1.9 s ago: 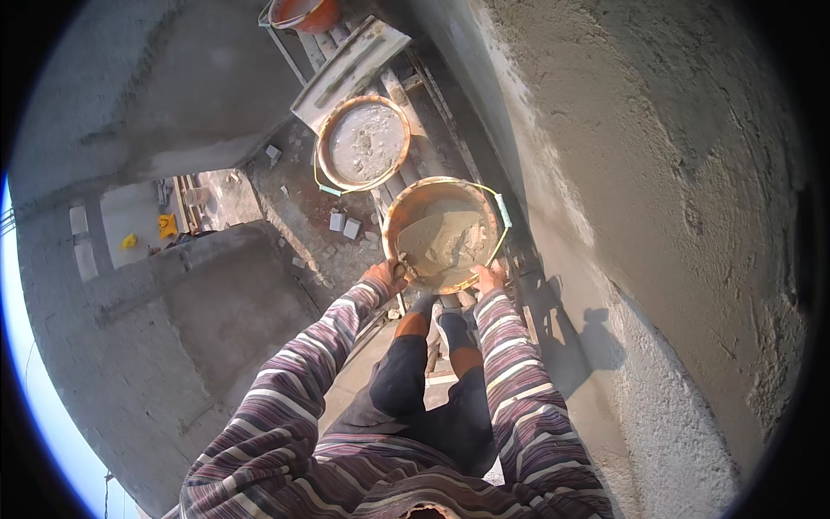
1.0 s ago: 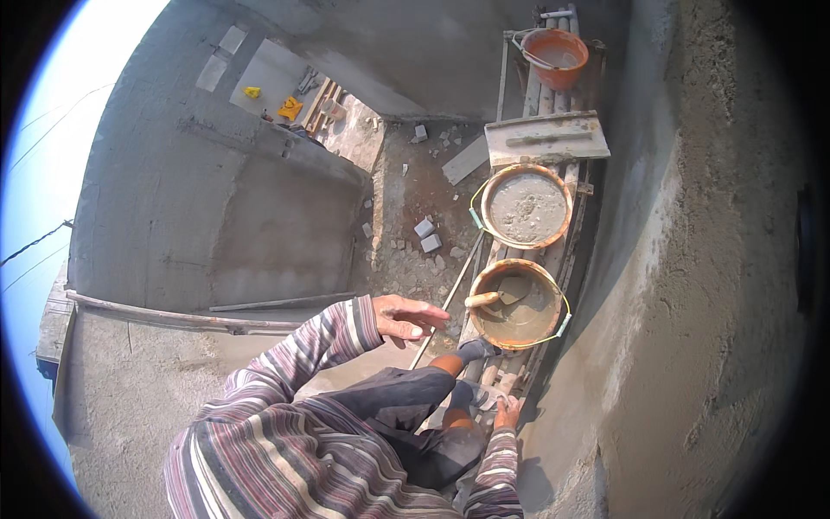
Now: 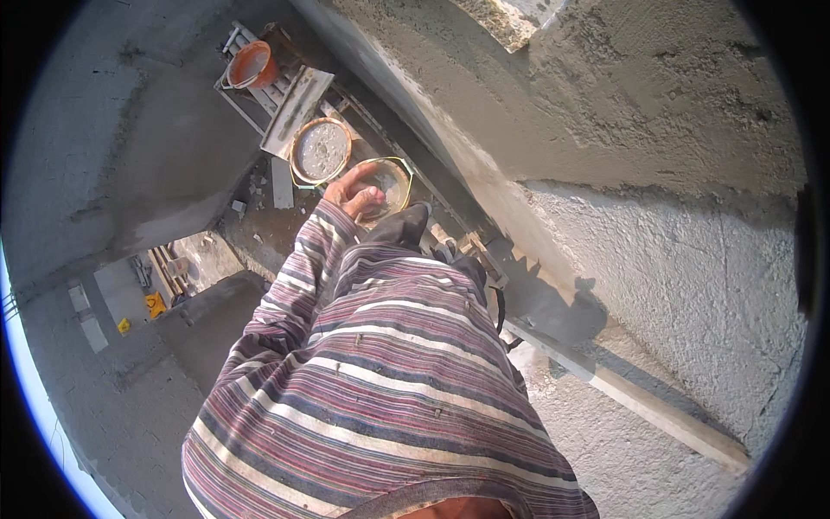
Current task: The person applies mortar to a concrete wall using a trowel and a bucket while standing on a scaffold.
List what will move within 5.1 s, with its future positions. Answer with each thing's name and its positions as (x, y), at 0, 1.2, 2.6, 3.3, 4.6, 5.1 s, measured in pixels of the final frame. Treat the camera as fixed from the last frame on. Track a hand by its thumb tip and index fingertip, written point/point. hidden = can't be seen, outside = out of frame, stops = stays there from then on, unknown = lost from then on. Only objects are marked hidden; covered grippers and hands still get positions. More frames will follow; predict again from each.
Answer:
left hand: (375, 188)/(373, 167) (505, 265)/(503, 241) (574, 363)/(583, 347) (550, 382)/(549, 369) (558, 383)/(555, 373) (557, 372)/(564, 358)
right hand: (482, 371)/(486, 355) (554, 499)/(566, 494) (634, 507)/(662, 501) outside/(605, 517) (593, 517)/(630, 497) (579, 507)/(621, 481)

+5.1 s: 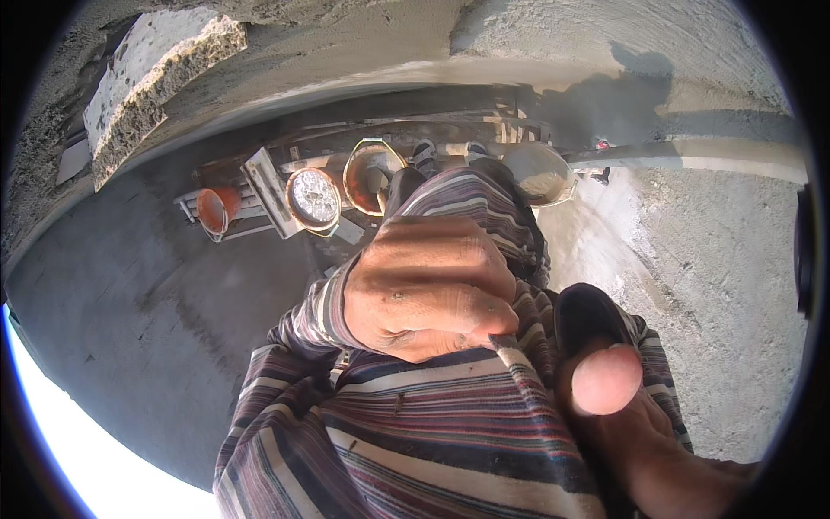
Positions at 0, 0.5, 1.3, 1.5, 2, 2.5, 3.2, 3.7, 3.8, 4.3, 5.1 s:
left hand: (502, 342)/(505, 317) (498, 328)/(501, 301) (507, 322)/(506, 302) (515, 328)/(509, 305) (518, 300)/(509, 274) (497, 327)/(490, 302) (460, 240)/(451, 221) (420, 212)/(410, 208) (403, 189)/(397, 183) (363, 180)/(358, 182) (421, 238)/(420, 240)
right hand: (608, 506)/outside (610, 489)/(579, 515) (697, 454)/(711, 448) (690, 459)/(694, 455) (721, 428)/(730, 415) (635, 495)/(584, 514) (543, 245)/(516, 141) (518, 196)/(526, 193) (519, 179)/(529, 176) (527, 135)/(523, 136) (504, 136)/(492, 118)

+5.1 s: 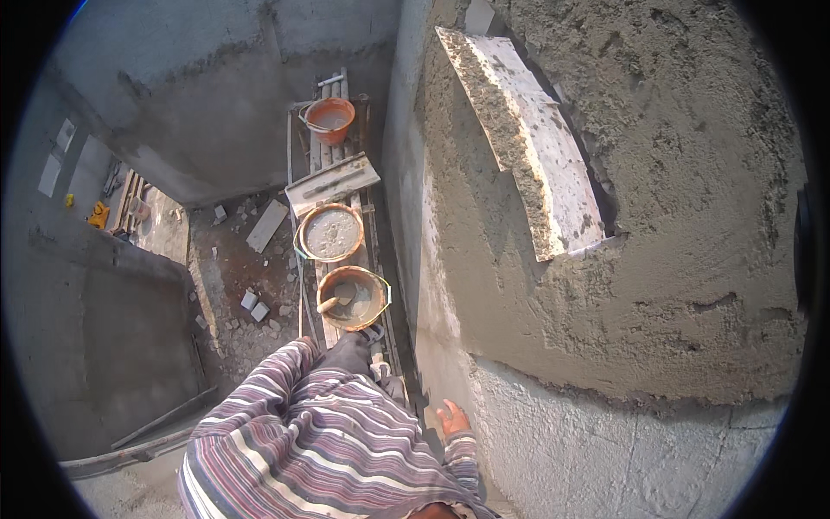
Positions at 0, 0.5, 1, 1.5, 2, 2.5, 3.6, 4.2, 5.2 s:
orange mortar bucket with yellow handle and green grip: (351, 297) (351, 297) (349, 293) (372, 293) (397, 297) (432, 283) (437, 267) (440, 284) (453, 343)
wooden-handled steel trowel: (340, 297) (340, 297) (339, 295) (366, 284) (377, 292) (415, 245) (433, 293) (430, 243) (449, 285)
left hand: (321, 352)/(316, 349) (332, 334)/(328, 332) (333, 309)/(329, 305) (349, 300)/(352, 286) (348, 308)/(354, 303) (396, 257)/(394, 252) (389, 313)/(400, 301) (397, 290)/(407, 284) (422, 330)/(433, 305)
right hand: (437, 412)/(446, 400) (413, 358)/(420, 358) (374, 301)/(381, 307) (394, 306)/(398, 303) (431, 302)/(440, 297) (465, 308)/(475, 304) (494, 302)/(497, 300) (495, 316)/(497, 311) (494, 378)/(496, 375)

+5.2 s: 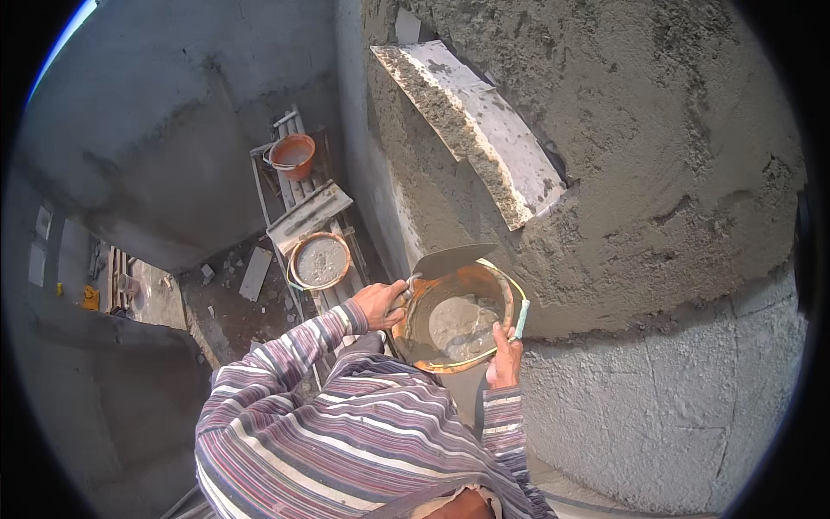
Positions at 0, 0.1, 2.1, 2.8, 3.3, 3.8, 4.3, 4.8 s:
orange mortar bucket with yellow handle and green grip: (453, 315) (451, 313) (436, 274) (450, 302) (437, 279) (430, 255) (417, 254) (413, 260)
wooden-handled steel trowel: (434, 269) (427, 282) (262, 54) (431, 271) (435, 285) (441, 273) (428, 271) (402, 248)
left hand: (423, 314)/(425, 290) (394, 317)/(394, 297) (321, 70)/(303, 65) (401, 315)/(403, 290) (399, 311)/(399, 299) (407, 296)/(410, 285) (404, 302)/(404, 287) (379, 273)/(376, 264)
right hand: (500, 342)/(501, 340) (493, 322)/(496, 321) (492, 294)/(492, 292) (498, 318)/(499, 318) (501, 281)/(508, 286) (497, 260)/(496, 257) (483, 260)/(484, 264) (477, 267)/(479, 265)

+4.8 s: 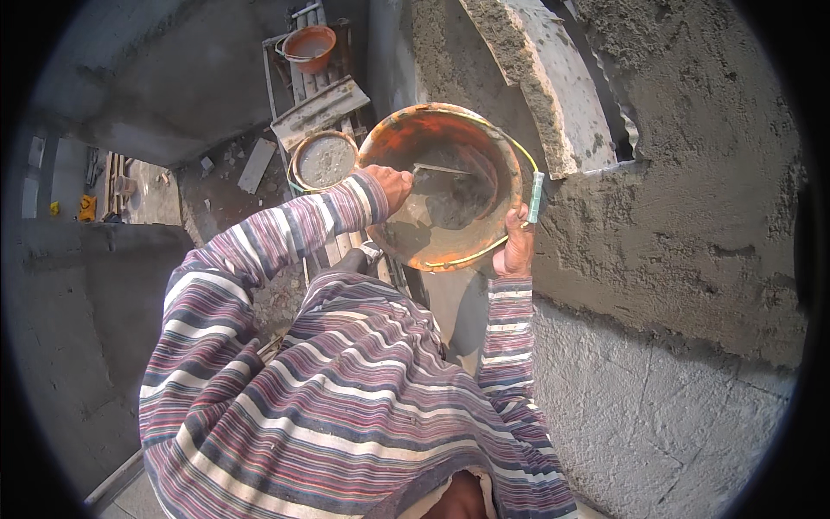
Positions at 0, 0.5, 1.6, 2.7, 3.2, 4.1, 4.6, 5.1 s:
orange mortar bucket with yellow handle and green grip: (438, 187) (427, 183) (464, 218) (468, 242) (446, 224) (475, 244) (477, 282) (468, 243)
wooden-handled steel trowel: (428, 169) (414, 197) outside (422, 199) (433, 248) outside (607, 193) (429, 200)
left hand: (396, 193)/(394, 182) (372, 210)/(378, 202) outside (367, 203)/(374, 203) (400, 248)/(404, 253) outside (547, 251)/(565, 214) (384, 211)/(385, 202)
right hand: (510, 213)/(512, 210) (500, 202)/(507, 200) (520, 258)/(518, 248) (519, 261)/(521, 269) (503, 250)/(508, 251) (527, 280)/(526, 289) (522, 309)/(521, 307) (523, 272)/(527, 276)

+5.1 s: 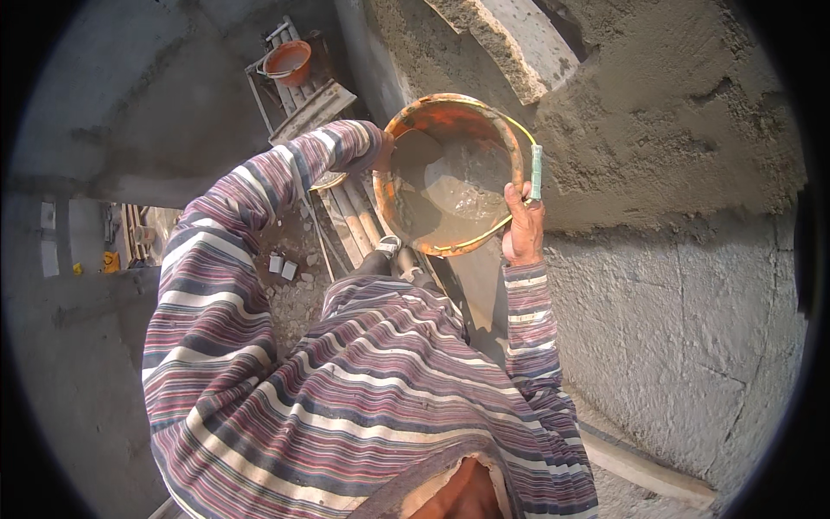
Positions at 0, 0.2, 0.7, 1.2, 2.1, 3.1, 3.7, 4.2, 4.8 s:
orange mortar bucket with yellow handle and green grip: (449, 174) (435, 155) (430, 156) (457, 174) (448, 189) (439, 158) (474, 183) (463, 180) (462, 168)
wooden-handled steel trowel: (411, 153) (406, 169) (436, 175) outside (414, 179) (433, 198) (359, 216) (455, 194) (466, 163)
left hand: (370, 172)/(371, 165) (374, 171)/(368, 171) (399, 206)/(411, 208) outside (378, 217)/(380, 193) (399, 203)/(399, 208) (365, 206)/(369, 210) (412, 231)/(419, 230) (439, 209)/(449, 207)
right hand: (511, 189)/(517, 195) (499, 160)/(506, 169) (501, 168)/(507, 175) (523, 199)/(520, 195) (492, 192)/(502, 176) (505, 162)/(502, 141) (468, 184)/(470, 166) (517, 209)/(518, 203) (535, 190)/(532, 186)

